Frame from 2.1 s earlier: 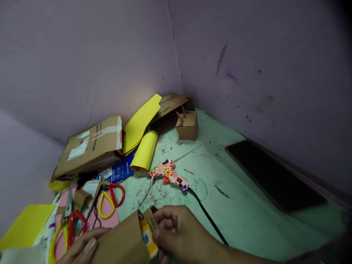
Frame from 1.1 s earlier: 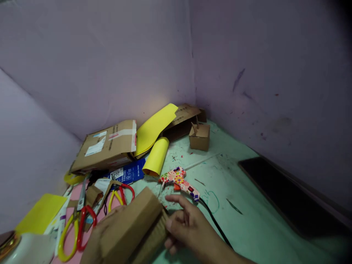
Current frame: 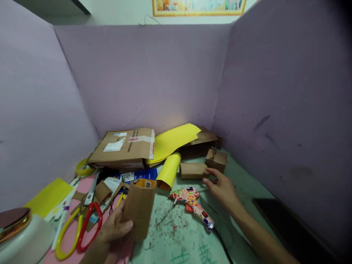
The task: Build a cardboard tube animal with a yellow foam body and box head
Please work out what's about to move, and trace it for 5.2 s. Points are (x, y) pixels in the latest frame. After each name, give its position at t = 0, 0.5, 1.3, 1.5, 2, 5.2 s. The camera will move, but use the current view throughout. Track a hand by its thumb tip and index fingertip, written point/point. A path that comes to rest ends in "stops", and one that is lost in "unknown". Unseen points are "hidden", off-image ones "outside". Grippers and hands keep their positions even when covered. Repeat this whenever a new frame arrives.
cardboard tube with yellow label inside: (140, 209) (167, 220) (163, 223) (166, 218) (163, 236) (177, 202)
large scissors with red and yellow handles: (84, 213) (84, 213) (84, 213) (84, 213) (84, 213) (131, 226)
left hand: (133, 219)/(135, 192) (162, 240)/(158, 205) (160, 230)/(152, 209) (156, 228)/(148, 208) (158, 248)/(150, 209) (138, 218)/(137, 203)
right hand: (204, 176)/(205, 169) (160, 237)/(162, 204) outside/(161, 196) (164, 255)/(162, 200) outside/(157, 209) (183, 194)/(178, 194)

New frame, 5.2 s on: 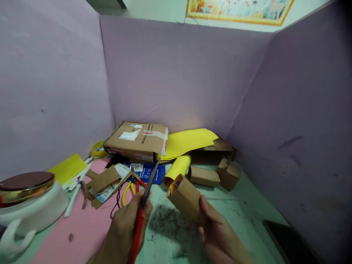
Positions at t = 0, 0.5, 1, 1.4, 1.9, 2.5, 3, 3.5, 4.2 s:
cardboard tube with yellow label inside: (188, 202) (191, 201) (194, 200) (192, 203) (192, 202) (194, 200) (194, 201) (196, 199) (199, 200)
large scissors with red and yellow handles: (141, 213) (152, 218) (150, 217) (150, 218) (150, 220) (153, 220) (153, 221) (154, 223) (154, 226)
left hand: (149, 206)/(149, 193) (148, 225)/(159, 197) (142, 229)/(157, 198) (143, 220)/(156, 197) (142, 222)/(156, 200) (147, 229)/(160, 202) (146, 225)/(158, 203) unknown

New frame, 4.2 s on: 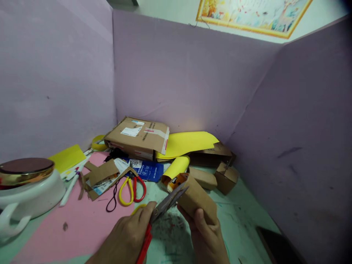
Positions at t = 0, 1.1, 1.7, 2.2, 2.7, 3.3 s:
cardboard tube with yellow label inside: (196, 200) (199, 204) (199, 208) (198, 206) (194, 198) (178, 207)
large scissors with red and yellow handles: (151, 221) (152, 224) (152, 225) (150, 225) (123, 197) (98, 205)
left hand: (139, 228)/(158, 205) (148, 230)/(162, 204) (142, 233)/(159, 205) (147, 233)/(155, 232) (126, 194)/(129, 192) (150, 221)/(142, 172)
right hand: (197, 208)/(189, 196) (188, 213)/(190, 209) (188, 216)/(196, 203) (186, 216)/(193, 210) (196, 204)/(190, 195) (190, 198)/(180, 197)

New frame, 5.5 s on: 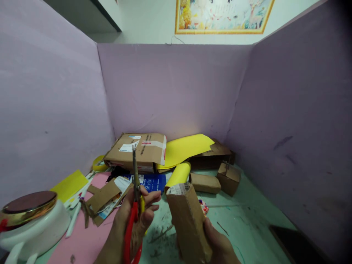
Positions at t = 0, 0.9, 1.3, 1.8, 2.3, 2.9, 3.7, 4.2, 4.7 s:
cardboard tube with yellow label inside: (189, 222) (170, 209) (183, 220) (196, 204) (197, 204) (197, 210) (197, 210) (190, 208) (183, 218)
large scissors with red and yellow handles: (136, 207) (120, 215) (138, 220) (150, 220) (156, 222) (160, 228) (162, 236) (115, 200) (97, 205)
left hand: (152, 203)/(143, 194) (149, 210)/(131, 202) (162, 215)/(152, 214) (154, 219)/(156, 202) (153, 228)/(159, 205) (149, 237)/(162, 210) (153, 241)/(166, 221) (118, 197)/(120, 199) (122, 197)/(121, 193)
right hand: (205, 215)/(179, 210) (185, 223)/(179, 218) (185, 225)/(182, 215) (202, 206)/(199, 193) (202, 208)/(201, 196) (199, 215)/(197, 203) (197, 214)/(197, 207) (197, 212)/(192, 202) unknown

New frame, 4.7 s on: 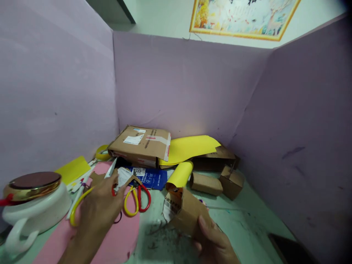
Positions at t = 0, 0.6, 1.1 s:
cardboard tube with yellow label inside: (187, 214) (175, 228) (178, 227)
left hand: (126, 186)/(124, 183) (154, 200)/(157, 207) (156, 197)/(165, 194)

